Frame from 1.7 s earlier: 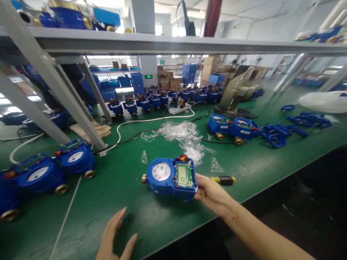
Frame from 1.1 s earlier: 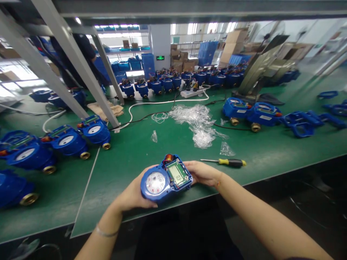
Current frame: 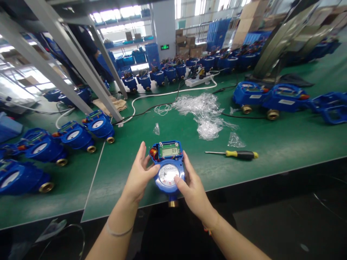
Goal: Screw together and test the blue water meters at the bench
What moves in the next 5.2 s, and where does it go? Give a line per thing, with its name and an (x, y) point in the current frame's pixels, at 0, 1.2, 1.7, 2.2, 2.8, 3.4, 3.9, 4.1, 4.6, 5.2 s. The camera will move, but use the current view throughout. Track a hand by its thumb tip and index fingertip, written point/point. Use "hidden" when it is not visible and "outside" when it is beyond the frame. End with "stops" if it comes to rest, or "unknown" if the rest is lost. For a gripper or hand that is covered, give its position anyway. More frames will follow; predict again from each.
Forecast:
left hand: (163, 162)/(144, 143) (167, 162)/(151, 146) (167, 165)/(151, 147) (166, 167)/(148, 143) (165, 168)/(150, 143) (165, 167)/(149, 143) (164, 166)/(149, 143) (165, 165)/(147, 141) (162, 169)/(149, 143) (169, 200)/(166, 182)
right hand: (174, 174)/(183, 151) (174, 177)/(183, 152) (174, 178)/(182, 151) (174, 178)/(182, 151) (174, 178)/(181, 151) (174, 178)/(181, 151) (174, 178)/(181, 151) (174, 178)/(182, 151) (174, 177)/(181, 151) (189, 172)/(190, 150)

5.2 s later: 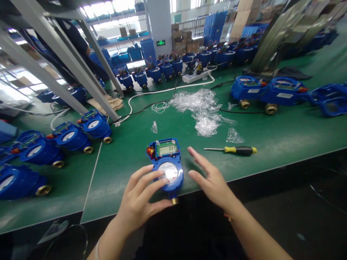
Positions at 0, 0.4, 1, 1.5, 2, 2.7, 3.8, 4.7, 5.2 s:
blue water meter: (168, 166) (168, 162) (168, 156) (170, 154) stops
yellow and black screwdriver: (232, 149) (230, 148) (242, 159) (201, 194) (203, 197) (199, 200) (211, 190) (212, 180) (221, 153)
left hand: (168, 198)/(165, 180) (165, 184)/(170, 174) (167, 174)/(168, 158) (166, 166)/(166, 151) (167, 166)/(166, 152) (168, 168)/(165, 153) (166, 164)/(170, 145) (168, 164)/(168, 149) (170, 158)/(171, 138)
right hand: (188, 170)/(189, 147) (236, 152)/(237, 145) (241, 168)/(237, 158) (202, 197)/(197, 195) (205, 193)/(197, 199) (201, 196)/(194, 205) (212, 193)/(207, 185) (210, 182)/(207, 177) (220, 153)/(221, 150)

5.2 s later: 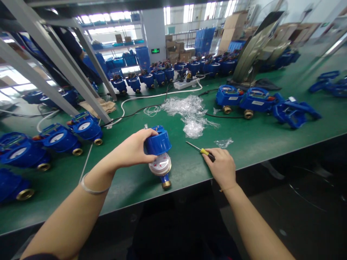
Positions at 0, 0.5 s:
right hand: (204, 152)/(206, 150) (158, 154)/(157, 154)

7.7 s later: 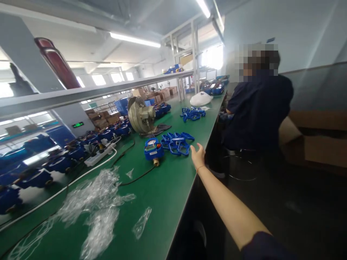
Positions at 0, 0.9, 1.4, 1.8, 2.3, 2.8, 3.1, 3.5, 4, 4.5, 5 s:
bunch of blue plastic cover frames: (177, 143) (181, 142) (182, 145) (182, 146) (184, 154) (174, 147) (71, 161) hidden hidden hidden hidden
right hand: (191, 146)/(196, 143) (180, 146)/(180, 136) (180, 147)/(182, 135) (181, 149)/(182, 144) (183, 158)/(185, 149) (174, 152)/(180, 143) (91, 163)/(108, 144) unknown

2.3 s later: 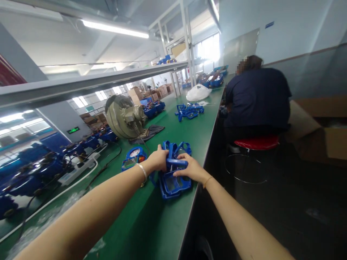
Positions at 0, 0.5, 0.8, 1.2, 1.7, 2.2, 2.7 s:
bunch of blue plastic cover frames: (174, 169) (146, 175) hidden hidden hidden hidden hidden
left hand: (164, 173)/(168, 156) (144, 175)/(154, 149) outside unknown
right hand: (173, 174)/(177, 159) (151, 179)/(164, 158) unknown

